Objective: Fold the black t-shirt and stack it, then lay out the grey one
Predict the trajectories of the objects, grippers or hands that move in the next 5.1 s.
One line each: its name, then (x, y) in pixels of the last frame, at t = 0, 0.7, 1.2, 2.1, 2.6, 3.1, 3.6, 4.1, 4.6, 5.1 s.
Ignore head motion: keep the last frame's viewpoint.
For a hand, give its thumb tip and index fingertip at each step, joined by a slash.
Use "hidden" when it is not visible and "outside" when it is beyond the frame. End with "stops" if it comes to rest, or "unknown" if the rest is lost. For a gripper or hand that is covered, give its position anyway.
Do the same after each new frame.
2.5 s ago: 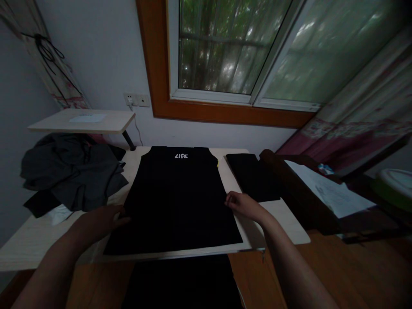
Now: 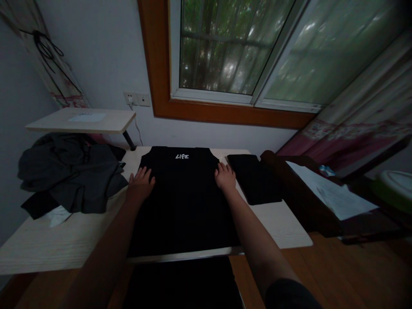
black sleeveless t-shirt with white lettering: (179, 196) (179, 196) (179, 197) (178, 206) stops
left hand: (152, 178)/(150, 170) (150, 179)/(150, 172) (140, 179)/(136, 174) (131, 201)/(133, 195) (143, 198)/(143, 192) (173, 184)/(176, 182) (200, 173)/(199, 169) (209, 173)/(207, 172) (204, 169)/(189, 160) (202, 173)/(191, 161)
right hand: (217, 170)/(219, 164) (220, 173)/(220, 169) (222, 179)/(220, 172) (229, 198)/(223, 190) (229, 188)/(227, 183) (215, 178)/(215, 178) (211, 173)/(211, 175) (218, 172)/(217, 174) (217, 174)/(216, 174) (222, 180)/(218, 175)

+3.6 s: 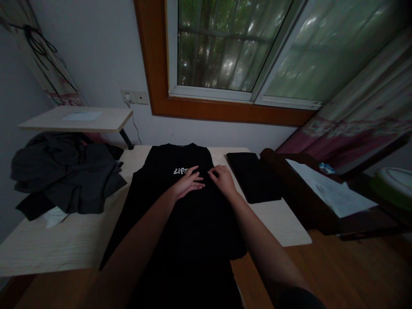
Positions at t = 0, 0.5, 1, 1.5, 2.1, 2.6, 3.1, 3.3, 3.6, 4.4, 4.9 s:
left hand: (199, 172)/(198, 167) (207, 171)/(206, 170) (203, 168)/(188, 159) (200, 172)/(190, 160) (194, 170)/(195, 166) (192, 174)/(194, 165) (175, 177)/(178, 170) (162, 186)/(165, 176) (159, 190)/(162, 181) (132, 186)/(138, 178) (139, 180)/(142, 178)
right hand: (209, 172)/(210, 174) (217, 171)/(216, 173) (216, 173)/(215, 173) (221, 179)/(217, 174) (224, 180)/(218, 173) (221, 180)/(218, 177) (213, 180)/(209, 177) (214, 179)/(213, 181) (213, 174)/(210, 169) (199, 178)/(200, 169) (200, 178)/(200, 169)

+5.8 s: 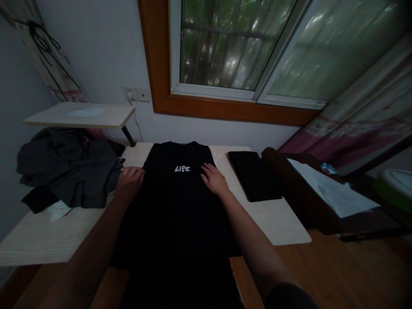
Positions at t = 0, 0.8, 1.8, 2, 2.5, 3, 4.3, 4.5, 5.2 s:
left hand: (143, 175)/(145, 173) (137, 175)/(138, 167) (136, 176)/(137, 171) (136, 176)/(138, 172) (136, 175)/(138, 172) (135, 176)/(137, 172) (134, 176)/(139, 170) (135, 176)/(142, 169) (147, 182)/(150, 174)
right hand: (202, 175)/(201, 167) (195, 176)/(190, 168) (173, 165)/(171, 161) (170, 169)/(168, 163) (147, 190)/(142, 183) (149, 189)/(145, 183) (185, 171)/(182, 165) (202, 165)/(202, 158) (204, 172)/(206, 164)

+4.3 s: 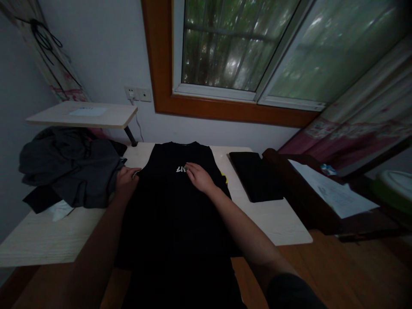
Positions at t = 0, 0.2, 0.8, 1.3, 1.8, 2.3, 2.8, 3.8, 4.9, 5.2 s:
left hand: (136, 176)/(140, 170) (136, 176)/(143, 170) (149, 182)/(152, 174) (145, 185)/(149, 176) (139, 183)/(140, 174) (135, 187)/(136, 177) unknown
right hand: (187, 171)/(184, 165) (204, 166)/(203, 159) (206, 173)/(208, 164) (210, 177)/(212, 169) (224, 179)/(221, 170) (225, 183)/(225, 174) (230, 184)/(226, 175) (196, 165)/(198, 158) (203, 166)/(204, 159) (204, 173)/(204, 165)

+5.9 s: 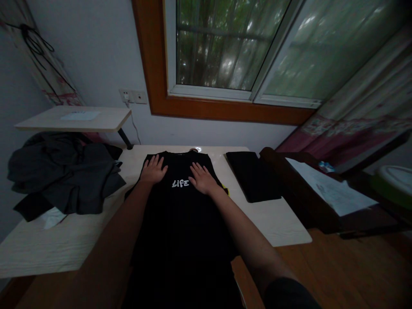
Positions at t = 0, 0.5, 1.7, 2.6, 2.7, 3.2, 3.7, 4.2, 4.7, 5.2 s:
right hand: (189, 178)/(191, 167) (197, 167)/(193, 164) (198, 177)/(199, 167) (210, 195)/(208, 182) (210, 196)/(209, 183) (214, 194)/(213, 185) (216, 191)/(214, 183) (216, 188)/(214, 179) stops

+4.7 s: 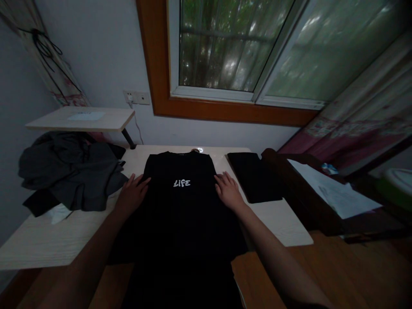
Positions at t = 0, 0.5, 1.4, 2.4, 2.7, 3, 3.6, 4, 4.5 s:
black sleeveless t-shirt with white lettering: (179, 212) (179, 212) (179, 208) (179, 208) (179, 207) (179, 204) stops
left hand: (146, 187)/(150, 179) (143, 187)/(147, 179) (149, 179)/(150, 174) (148, 176)/(149, 170) (151, 171)/(152, 165) (153, 165)/(154, 159) (155, 157)/(155, 152) (152, 163)/(151, 155) (150, 180)/(153, 171)
right hand: (217, 185)/(215, 177) (216, 185)/(214, 177) (214, 177)/(213, 170) (214, 177)/(214, 170) (214, 175)/(214, 168) (213, 169)/(213, 163) (212, 162)/(212, 156) (212, 166)/(212, 160) (216, 180)/(213, 172)

